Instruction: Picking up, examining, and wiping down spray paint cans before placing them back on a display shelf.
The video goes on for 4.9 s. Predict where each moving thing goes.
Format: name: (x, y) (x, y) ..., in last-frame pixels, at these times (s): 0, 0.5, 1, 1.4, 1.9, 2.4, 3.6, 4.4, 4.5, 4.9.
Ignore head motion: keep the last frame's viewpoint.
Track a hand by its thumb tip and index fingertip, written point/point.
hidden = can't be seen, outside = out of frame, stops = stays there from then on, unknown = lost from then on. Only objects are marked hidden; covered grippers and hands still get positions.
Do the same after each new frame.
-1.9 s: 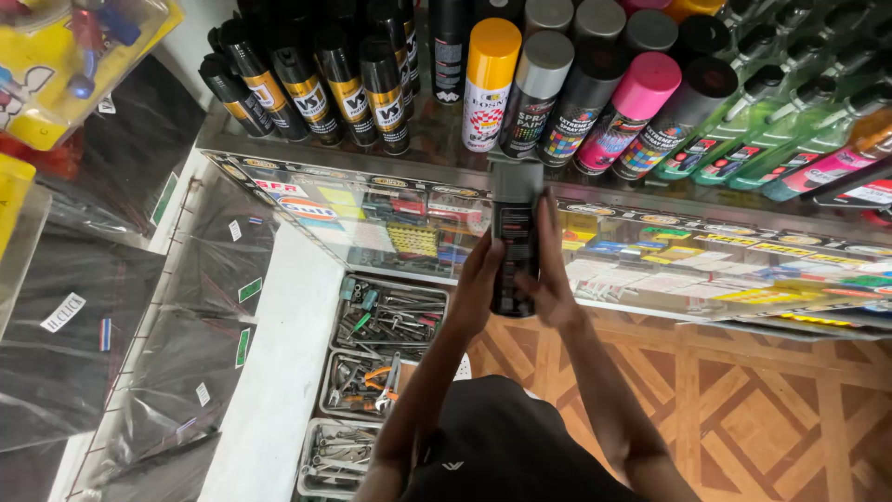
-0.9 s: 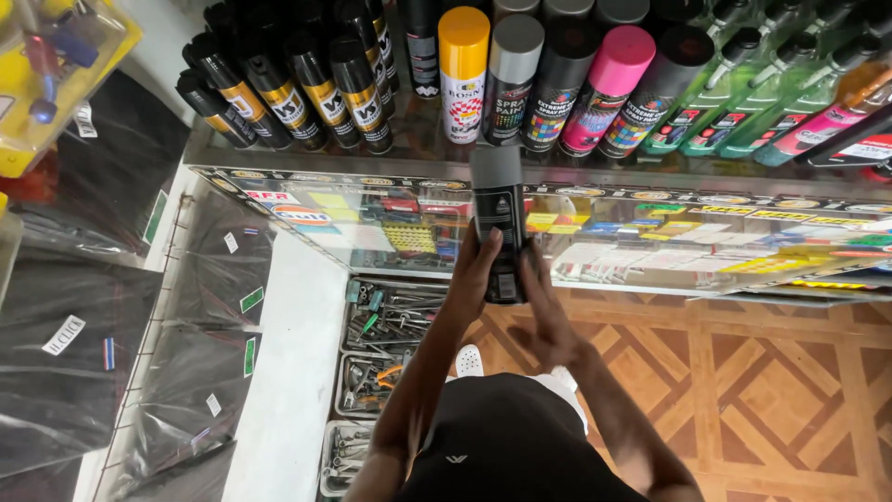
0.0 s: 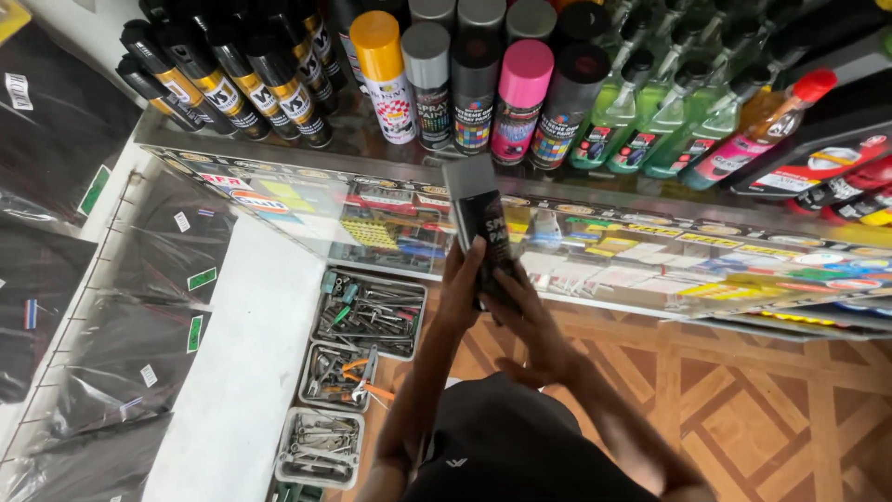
black spray paint can with grey cap: (482, 230) (497, 242) (497, 236) (523, 255) (528, 255) (530, 252) (531, 257) (479, 235) stops
small dark wiping cloth: (502, 286) (521, 267) (521, 243) (552, 207) (554, 202) (561, 215) (551, 207) (546, 280) (539, 285) (531, 291)
left hand: (481, 240)/(484, 226) (482, 237)/(485, 234) (498, 242)/(495, 226) (512, 257)/(514, 238) (508, 256)/(515, 236) (517, 251)/(523, 231) (518, 252)/(514, 231) (490, 226)/(485, 230) (480, 222)/(476, 221) (474, 224)/(480, 227)
right hand: (494, 366)/(480, 301) (494, 349)/(489, 282) (502, 342)/(501, 264) (516, 290)/(530, 213) (516, 281)/(543, 208) (518, 293)/(545, 209) (526, 294)/(534, 214) (551, 296)/(545, 265) (547, 288)/(548, 265) (532, 294)/(529, 285)

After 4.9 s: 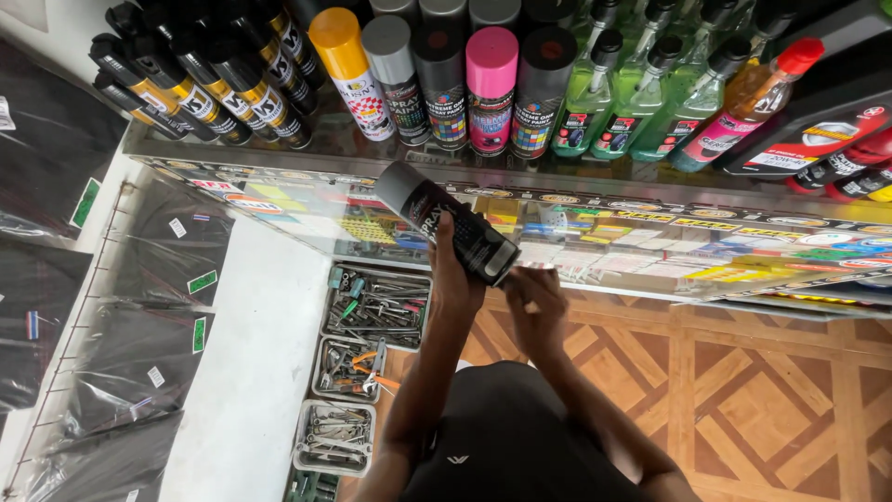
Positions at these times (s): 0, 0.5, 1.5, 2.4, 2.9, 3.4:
black spray paint can with grey cap: (447, 223) (456, 225) (500, 264) (511, 276) (510, 271) (502, 254)
small dark wiping cloth: (507, 280) (519, 297) (528, 206) (549, 263) (547, 249) (538, 223)
left hand: (445, 214)/(456, 217) (459, 220)/(466, 214) (523, 288)/(499, 249) (526, 307)/(499, 259) (520, 315)/(498, 259) (515, 290)/(491, 239)
right hand: (508, 283)/(505, 274) (509, 287)/(511, 295) (514, 236)/(522, 194) (522, 235)/(492, 229) (524, 236)/(495, 234) (522, 196)/(502, 185)

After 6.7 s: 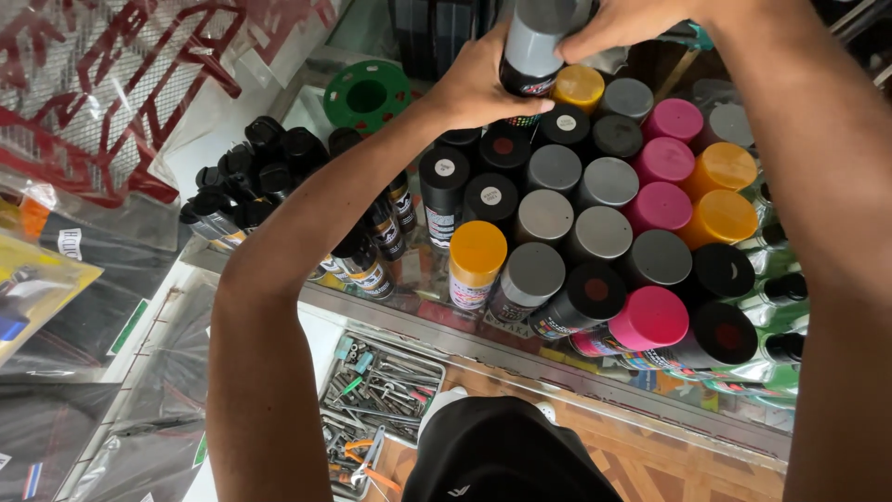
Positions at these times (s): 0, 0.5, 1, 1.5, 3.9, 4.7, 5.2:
black spray paint can with grey cap: (532, 59) (531, 86) (521, 107) (518, 113) hidden hidden hidden
black spray paint can with grey cap: hidden hidden hidden hidden (525, 274) outside outside
small dark wiping cloth: hidden hidden hidden hidden (826, 260) outside outside
left hand: (543, 109)/(541, 29) (530, 134)/(537, 70) (517, 139)/(511, 94) (517, 139)/(506, 104) (578, 251)/(527, 176) outside/(557, 480) outside
right hand: (567, 62)/(562, 37) (562, 95)/(525, 47) (547, 133)/(523, 95) (545, 141)/(517, 105) outside/(855, 284) outside outside

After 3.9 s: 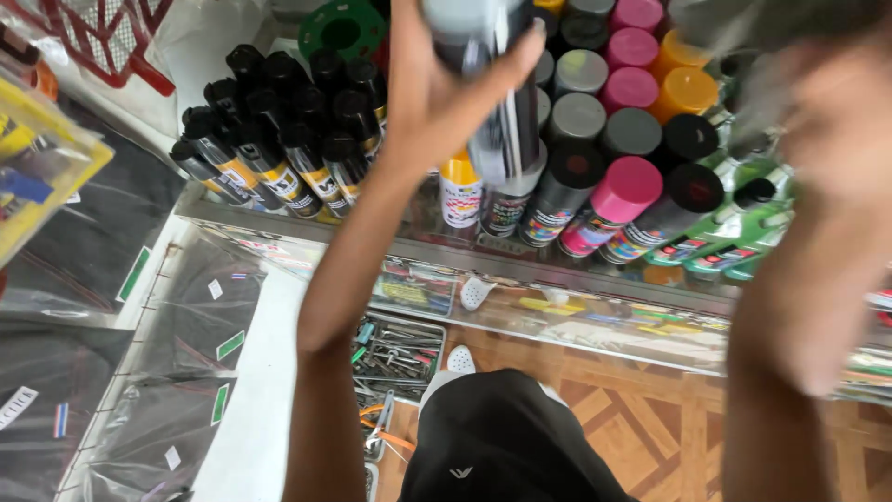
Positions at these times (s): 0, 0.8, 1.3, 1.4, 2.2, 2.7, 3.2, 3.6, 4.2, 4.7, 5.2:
black spray paint can with grey cap: (491, 81) (559, 371) (591, 400) (569, 391) (592, 416) (569, 415) (563, 408) (540, 385) (518, 357) (494, 339) (469, 329)
small dark wiping cloth: (753, 56) (591, 357) (623, 394) (602, 457) (627, 386) (612, 395) (596, 405) (585, 413) (548, 360) (527, 384) (506, 406)
left hand: (535, 54)/outside (564, 362)/(538, 317) (585, 397)/(572, 360) (556, 392)/(550, 356) (595, 423)/(580, 382) (573, 416)/(554, 371) (554, 407)/(547, 373) (555, 396)/(529, 348) (508, 355)/(504, 321) (503, 340)/(487, 299) (491, 330)/(476, 301)
right hand: (877, 23)/(772, 66) (568, 476)/(581, 390) outside/(602, 418) outside/(595, 466) outside/(620, 400) outside/(599, 393) outside/(593, 376) outside/(574, 409) (532, 462)/(548, 354) (496, 407)/(523, 317) (487, 435)/(501, 353)

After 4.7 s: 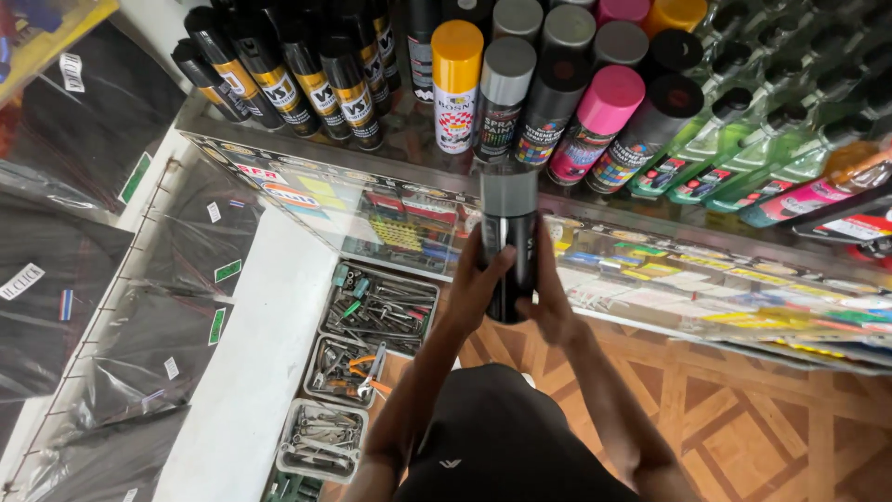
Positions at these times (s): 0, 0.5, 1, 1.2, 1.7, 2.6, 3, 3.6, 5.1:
black spray paint can with grey cap: (509, 244) (484, 237) (476, 231) (462, 227) (462, 228) (466, 232) (462, 226) (521, 260) (595, 267)
small dark wiping cloth: (538, 280) (516, 302) (493, 284) (530, 288) (494, 312) (494, 316) (524, 296) (522, 188) (635, 196)
left hand: (517, 247)/(502, 215) (504, 241)/(491, 218) (489, 241)/(482, 219) (492, 238)/(473, 216) (493, 239)/(459, 214) (496, 240)/(467, 214) (496, 239)/(467, 214) (529, 290)/(498, 230) (604, 309)/(600, 261)
right hand: (507, 300)/(540, 218) (497, 327)/(515, 256) (491, 316)/(490, 270) (529, 303)/(544, 269) (510, 334)/(503, 279) (501, 351)/(502, 281) (528, 307)/(530, 285) (545, 262)/(540, 191) (622, 260)/(625, 211)

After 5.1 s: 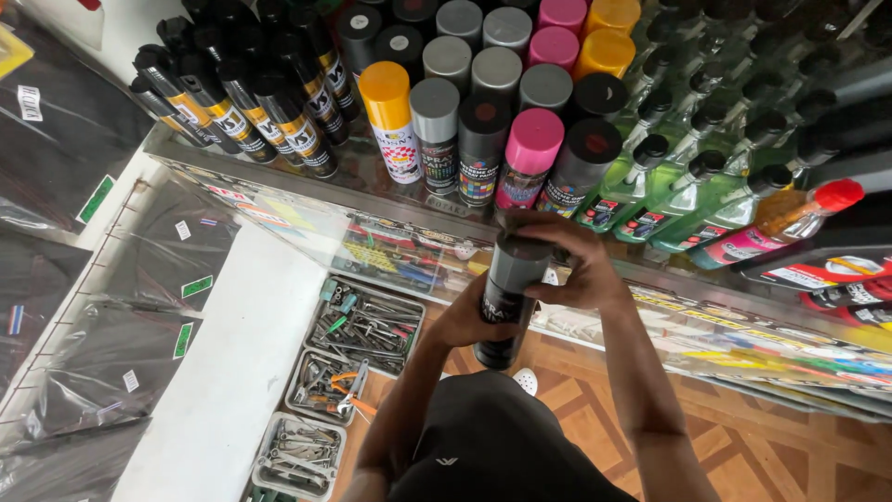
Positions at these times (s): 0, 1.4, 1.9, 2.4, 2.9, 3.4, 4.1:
black spray paint can with grey cap: (507, 297) outside outside outside outside outside outside
left hand: (524, 339)/(525, 289) outside outside outside outside outside outside

